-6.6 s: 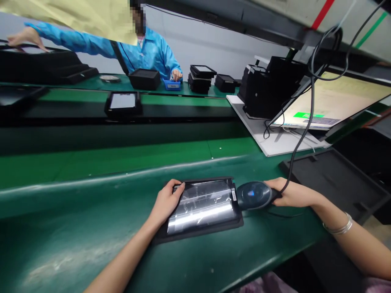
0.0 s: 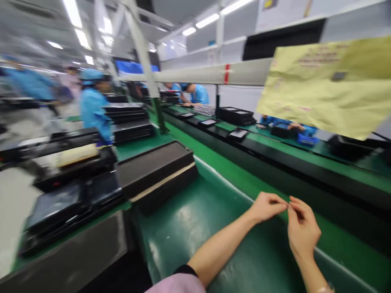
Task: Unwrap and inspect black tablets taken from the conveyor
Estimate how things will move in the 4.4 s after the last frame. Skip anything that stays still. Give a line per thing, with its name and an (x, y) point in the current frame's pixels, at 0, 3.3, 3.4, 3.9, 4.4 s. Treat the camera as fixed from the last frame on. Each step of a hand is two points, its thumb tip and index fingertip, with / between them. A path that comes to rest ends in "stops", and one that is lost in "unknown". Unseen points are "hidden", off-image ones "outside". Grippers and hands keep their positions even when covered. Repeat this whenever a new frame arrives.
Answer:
left hand: (288, 208)/(289, 209) (302, 234)/(313, 230) (305, 240)/(319, 236) (313, 249)/(322, 245) (305, 247)/(313, 236)
right hand: (290, 207)/(290, 207) (340, 247)/outside (342, 251)/outside (336, 280)/outside outside/(365, 256)

